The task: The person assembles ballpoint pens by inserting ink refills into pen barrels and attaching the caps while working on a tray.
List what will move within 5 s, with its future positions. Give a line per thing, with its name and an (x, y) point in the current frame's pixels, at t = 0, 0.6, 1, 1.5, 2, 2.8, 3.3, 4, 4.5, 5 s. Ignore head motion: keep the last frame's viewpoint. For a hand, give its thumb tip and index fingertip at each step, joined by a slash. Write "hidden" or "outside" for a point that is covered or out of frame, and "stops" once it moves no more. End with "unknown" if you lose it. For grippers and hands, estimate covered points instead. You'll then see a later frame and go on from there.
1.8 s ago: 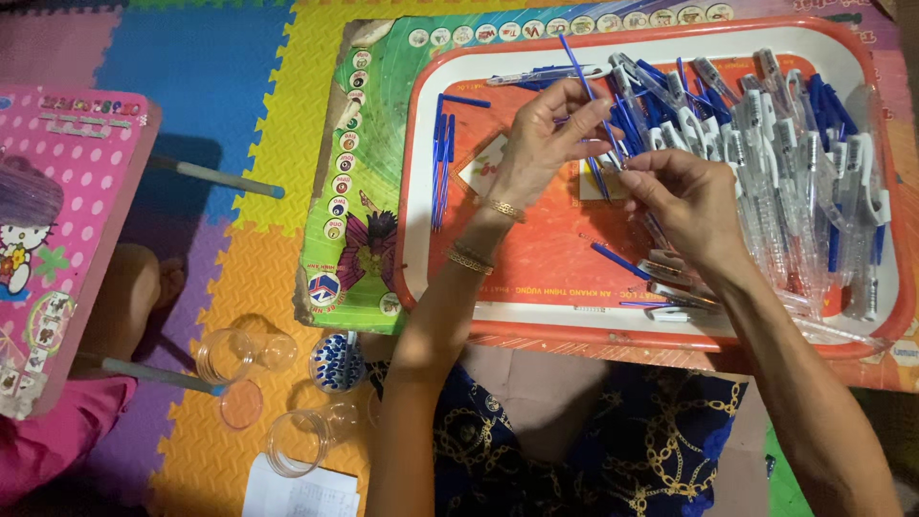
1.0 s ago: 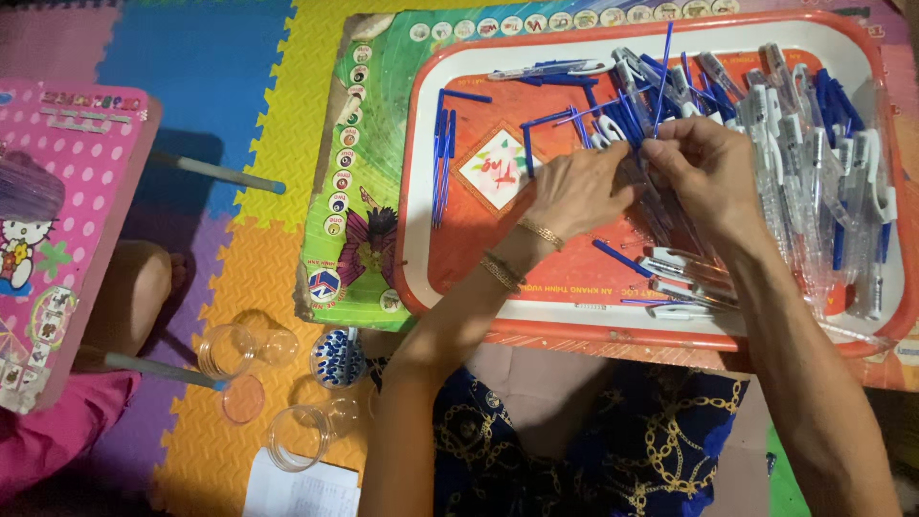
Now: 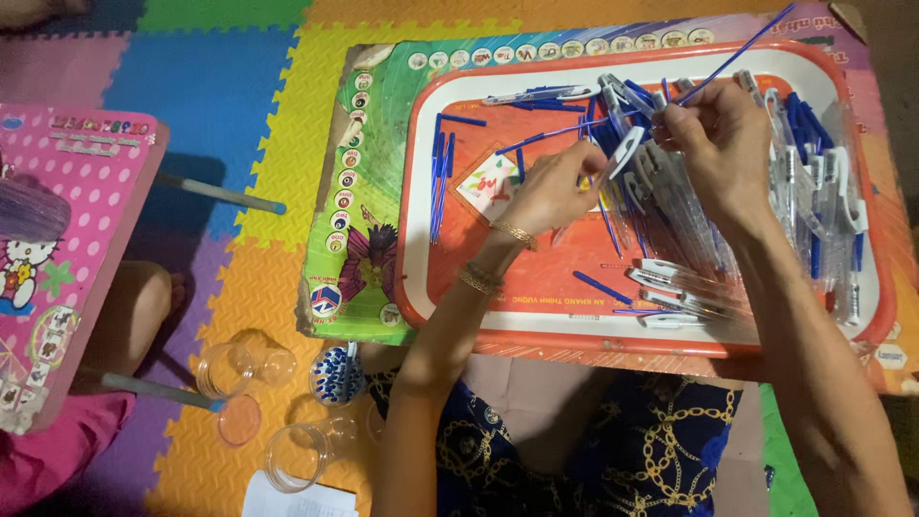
clear pen barrel with white clip: (603, 175) (629, 157) (630, 149) (559, 109) (507, 100) (538, 123) (563, 134) (576, 154) (580, 162) (580, 162)
long blue ink refill: (732, 59) (714, 51) (711, 65) hidden hidden hidden hidden hidden hidden hidden
short blue plastic tube: (520, 164) (520, 164) (520, 164) hidden hidden (602, 131) (625, 112) (630, 119) (628, 128) (628, 130)
left hand: (604, 183)/(605, 172) (602, 186)/(617, 163) (619, 177)/(623, 153) (563, 141)/(556, 122) (514, 110)/(512, 86) (568, 152)/(573, 137) (559, 140)/(585, 123) (566, 158)/(588, 140) (570, 164)/(594, 151) (573, 166)/(597, 158)
right hand: (670, 108)/(678, 111) (671, 99)/(679, 99) (652, 123)/(653, 117) (633, 94)/(623, 96) (527, 180)/(541, 179) (610, 130)/(608, 125) (658, 94)/(669, 99) (663, 90)/(677, 95) (636, 105)/(654, 105) (637, 108)/(660, 107)

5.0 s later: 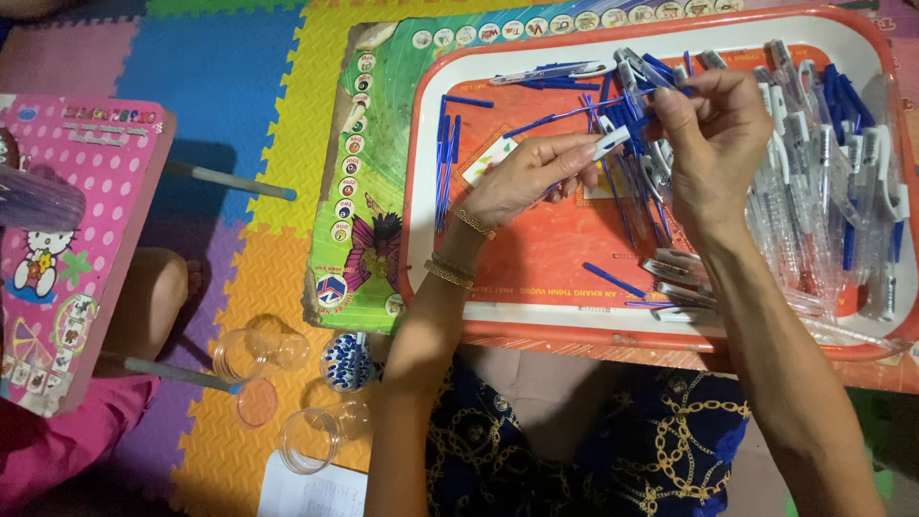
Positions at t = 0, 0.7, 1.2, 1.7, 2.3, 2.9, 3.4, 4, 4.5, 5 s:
clear pen barrel with white clip: (597, 149) (596, 154) (596, 152) (594, 163) (588, 167) (596, 158) stops
left hand: (589, 154)/(616, 144) (589, 157)/(612, 151) (587, 159)/(610, 146) (595, 162)/(616, 146) (593, 156)/(617, 149) (592, 158)/(619, 134) (595, 160)/(618, 137) (591, 159)/(609, 138) (593, 162)/(612, 138) (601, 170)/(620, 130)
right hand: (661, 90)/(687, 88) (659, 95)/(685, 92) (650, 99)/(672, 97) (642, 108)/(662, 102) (651, 99)/(676, 97) (654, 104)/(670, 99) (653, 107)/(671, 101) (641, 111)/(661, 93) (642, 114)/(662, 100) (642, 116)/(660, 105)

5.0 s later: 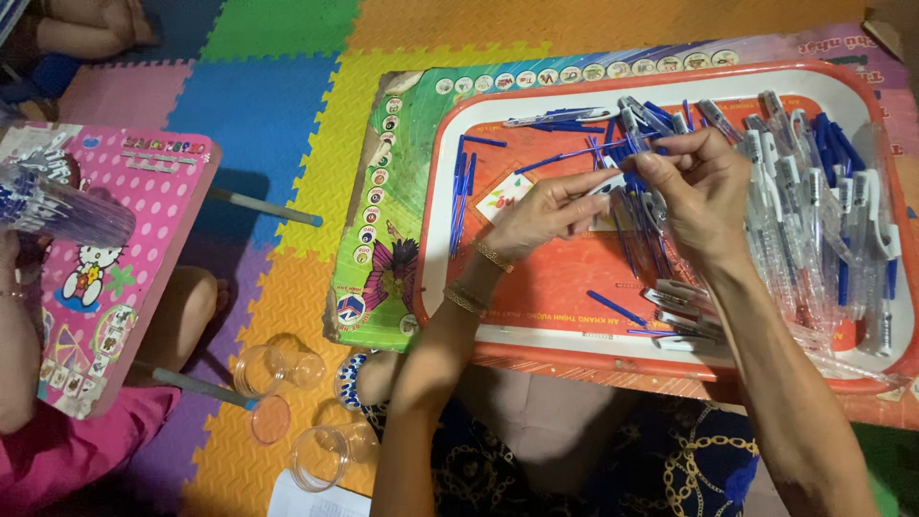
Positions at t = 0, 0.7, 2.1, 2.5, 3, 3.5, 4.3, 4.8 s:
clear pen barrel with white clip: (599, 191) (599, 192) (576, 196) (578, 195) (587, 182) (586, 181) (590, 183) (601, 190)
short blue plastic tube: (640, 152) (644, 156) (620, 147) (627, 144) (629, 147) (627, 149) (623, 148) (640, 145)
left hand: (604, 204)/(623, 169) (602, 200)/(620, 167) (588, 182)/(603, 157) (592, 188)/(607, 163) (596, 191)/(609, 156) (598, 196)/(608, 162) (593, 182)/(609, 160) (602, 193)/(616, 161)
right hand: (640, 157)/(656, 147) (639, 153)/(664, 140) (625, 127)/(644, 119) (620, 137)/(634, 121) (625, 134)/(639, 134) (631, 132)/(645, 123) (631, 136)/(637, 117) (632, 137)/(642, 136)

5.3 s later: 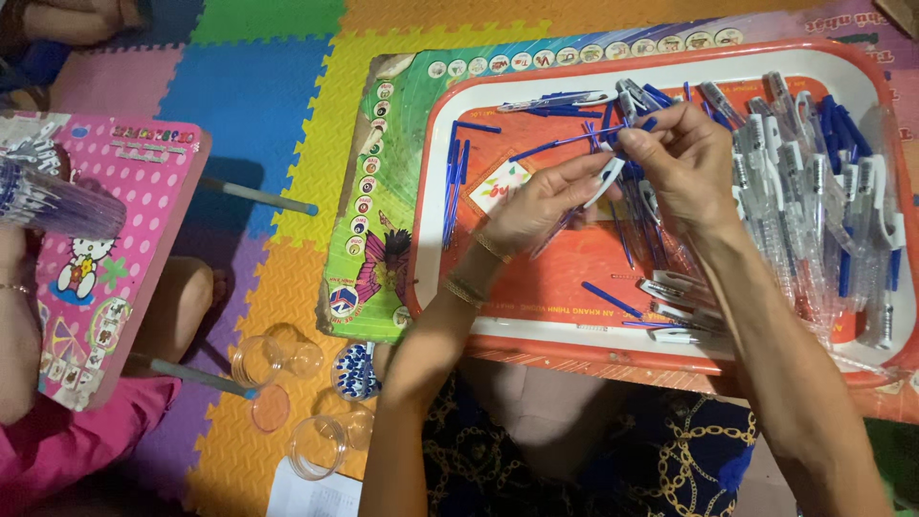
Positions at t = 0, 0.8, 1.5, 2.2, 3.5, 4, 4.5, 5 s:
short blue plastic tube: (642, 131) (634, 136) (635, 137) (633, 130) (638, 135) (638, 141) (621, 152) (630, 143)

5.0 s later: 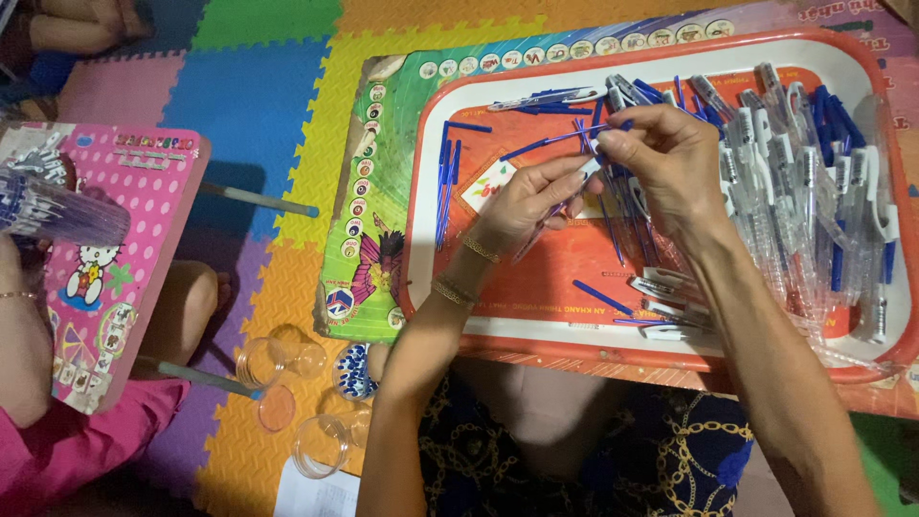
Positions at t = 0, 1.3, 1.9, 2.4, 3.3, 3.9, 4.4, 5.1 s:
clear pen barrel with white clip: (574, 184) (572, 198) (570, 203) (576, 200) (583, 175) (574, 196) (576, 195) (597, 167)
left hand: (579, 175)/(598, 155) (579, 172)/(605, 165) (580, 182)/(600, 149) (589, 173)/(605, 147) (598, 181)/(595, 147) (586, 176)/(597, 157) (586, 171)/(597, 157) (596, 173)/(608, 144)
right hand: (600, 132)/(614, 113) (608, 124)/(615, 113) (605, 128)/(605, 124) (621, 117)/(609, 120) (608, 119)/(612, 114) (610, 116)/(603, 101) (605, 127)/(622, 110) (625, 120)/(622, 136)

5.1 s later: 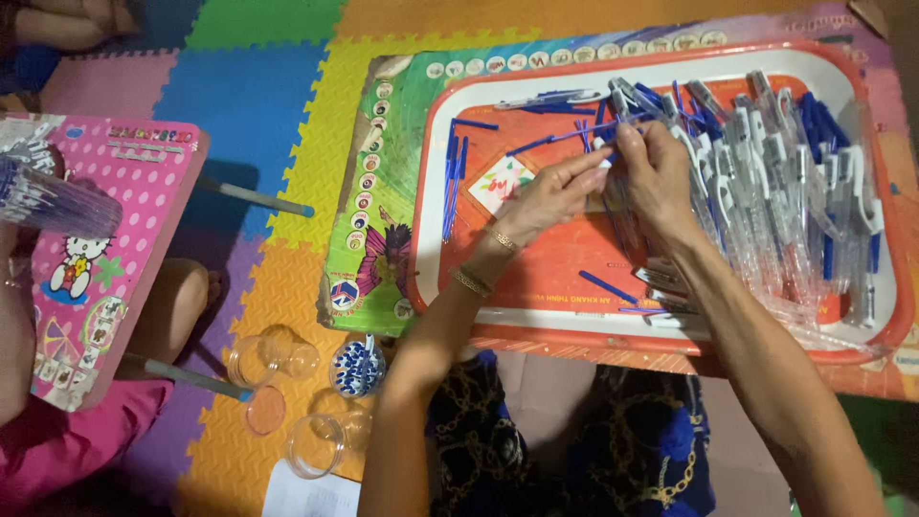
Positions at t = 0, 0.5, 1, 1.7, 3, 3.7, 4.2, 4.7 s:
clear pen barrel with white clip: (600, 167) (579, 181) (580, 189) (579, 182) (593, 171) (586, 193) stops
long blue ink refill: hidden hidden (545, 228) hidden hidden (562, 219) (562, 223) (561, 227)
short blue plastic tube: (617, 144) (615, 145) (621, 146) (627, 146) (634, 146) stops
left hand: (600, 173)/(610, 145) (594, 154)/(613, 141) (593, 158)/(615, 153) (609, 186)/(612, 172) (601, 181)/(614, 155) (592, 180)/(614, 160) (604, 190)/(620, 161) (606, 182)/(616, 159)
right hand: (628, 122)/(624, 138) (620, 107)/(614, 137) (622, 127)/(621, 122) (612, 142)/(631, 141) (661, 107)/(670, 111) (650, 109)/(669, 118) (637, 116)/(660, 131) (619, 131)/(640, 139)

